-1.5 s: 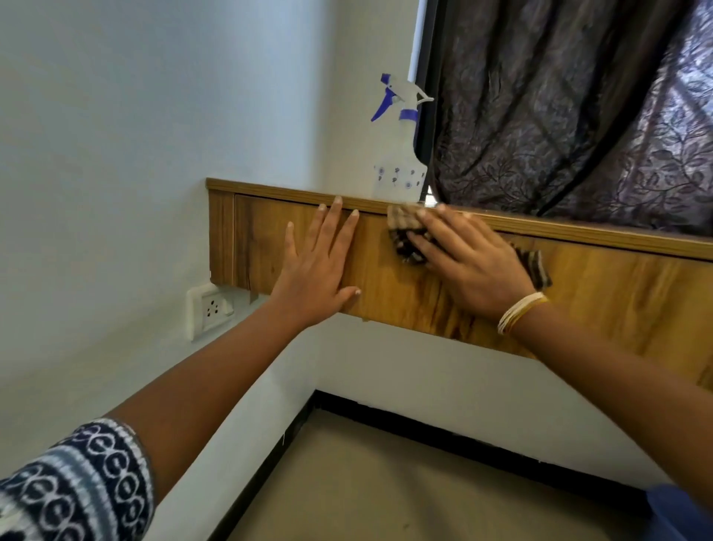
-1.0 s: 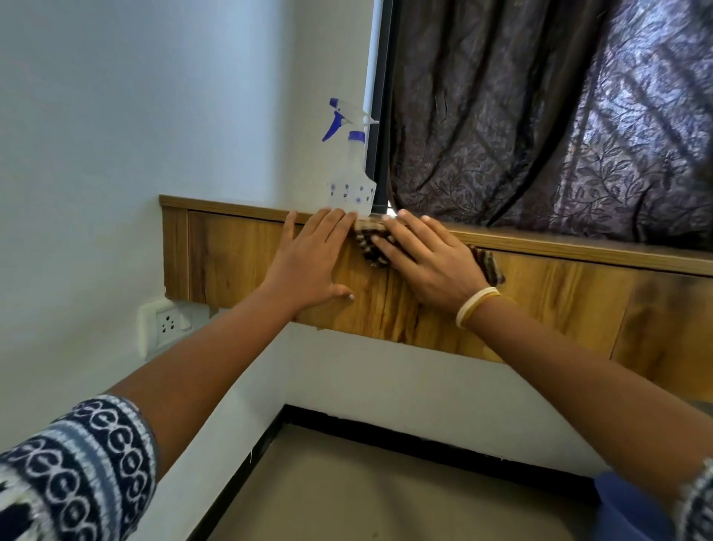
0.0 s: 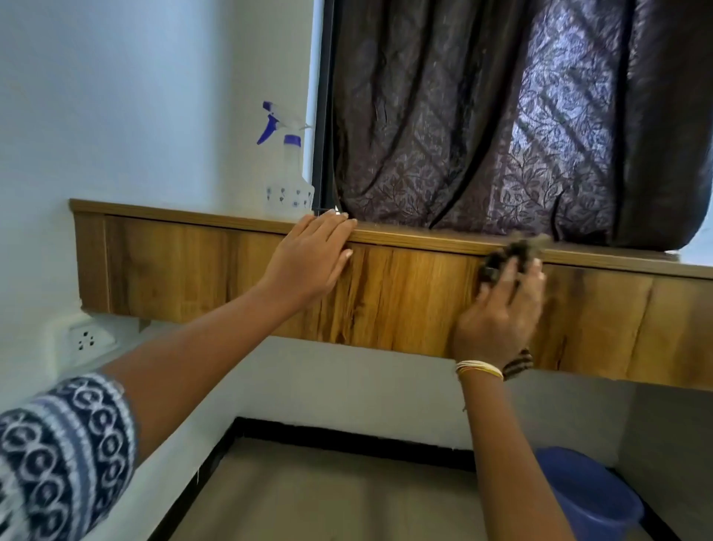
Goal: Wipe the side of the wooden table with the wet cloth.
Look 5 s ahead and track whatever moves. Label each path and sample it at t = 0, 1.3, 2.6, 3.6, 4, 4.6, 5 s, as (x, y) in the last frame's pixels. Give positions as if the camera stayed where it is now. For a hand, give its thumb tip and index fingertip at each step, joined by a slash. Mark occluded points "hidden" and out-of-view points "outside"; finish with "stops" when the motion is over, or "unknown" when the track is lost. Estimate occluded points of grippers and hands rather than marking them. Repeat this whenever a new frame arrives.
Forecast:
dark striped cloth: (508, 270) (537, 255) (535, 271) outside outside outside outside
left hand: (350, 247)/(356, 222) (418, 246)/(421, 226) (483, 240)/(464, 245) (597, 251)/(585, 243) (668, 261)/(659, 254) outside outside
right hand: (497, 285)/(522, 264) (521, 270)/(538, 245) (537, 291)/(537, 259) outside outside outside outside

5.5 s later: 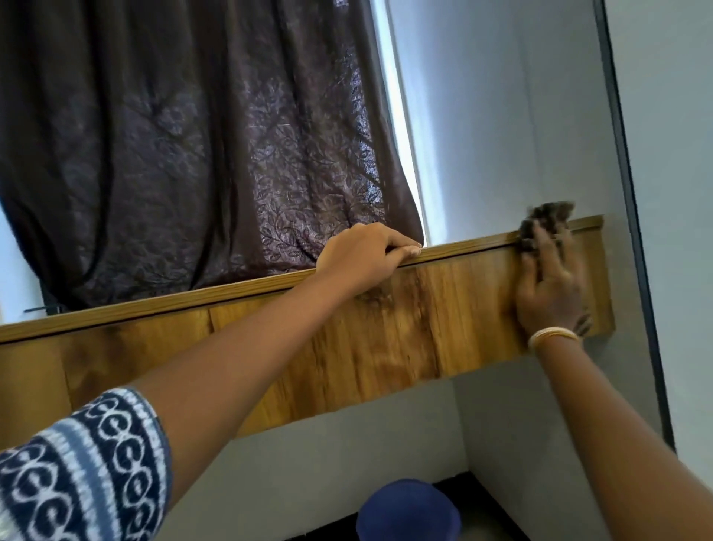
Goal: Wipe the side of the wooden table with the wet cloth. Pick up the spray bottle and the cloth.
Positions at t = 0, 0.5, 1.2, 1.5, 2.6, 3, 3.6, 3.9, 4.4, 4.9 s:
dark striped cloth: (546, 232) (583, 226) (588, 241) (604, 291) (35, 363) (7, 457) outside outside outside outside
left hand: (417, 243)/(422, 243) (426, 240)/(431, 241) (435, 241)/(438, 241) (436, 240)/(439, 240) outside outside outside outside outside outside
right hand: (533, 255)/(541, 224) (567, 245)/(581, 215) (570, 250)/(593, 233) (583, 294)/(608, 287) (21, 384)/(12, 344) (43, 466)/outside outside outside outside outside

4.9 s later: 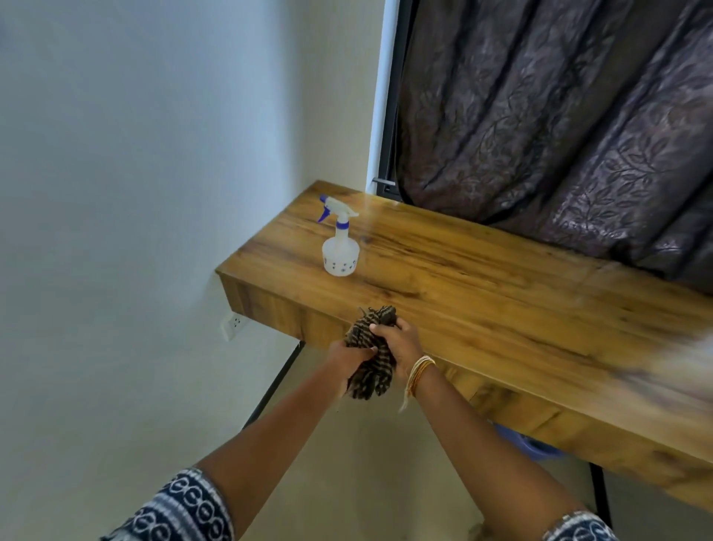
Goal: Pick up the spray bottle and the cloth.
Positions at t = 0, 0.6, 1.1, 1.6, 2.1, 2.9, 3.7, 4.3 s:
dark striped cloth: (371, 352) (369, 303) (363, 295) stops
white spray bottle with blue trigger: (341, 242) (341, 242) (341, 244) (430, 237) (568, 342) outside outside outside
left hand: (379, 348)/(367, 346) (367, 291)/(359, 290) (345, 263)/(339, 252) (419, 267)/(411, 242) (547, 374)/(525, 331) outside/(628, 512) outside outside
right hand: (368, 325)/(372, 319) (382, 284)/(396, 289) (329, 237)/(336, 232) (429, 223)/(432, 225) (568, 322)/(570, 322) (691, 529)/(692, 526) outside outside

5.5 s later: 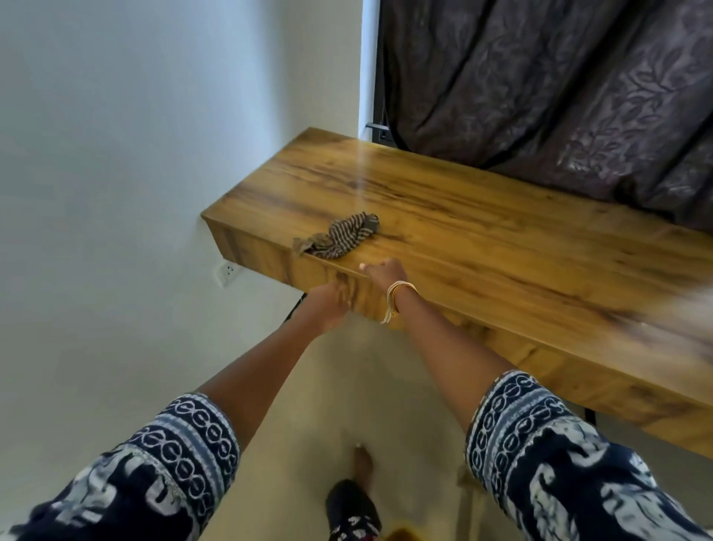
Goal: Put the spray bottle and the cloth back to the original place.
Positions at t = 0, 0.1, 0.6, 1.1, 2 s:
dark striped cloth: (341, 235) (341, 235) (339, 235) (355, 263) outside
left hand: (348, 301)/(345, 293) (336, 279)/(335, 271) (347, 234)/(326, 223) (368, 276)/(345, 260) outside/(598, 534)
right hand: (359, 265)/(373, 267) (351, 249)/(373, 249) (340, 220)/(350, 226) (349, 249)/(353, 248) (621, 540)/(604, 508)

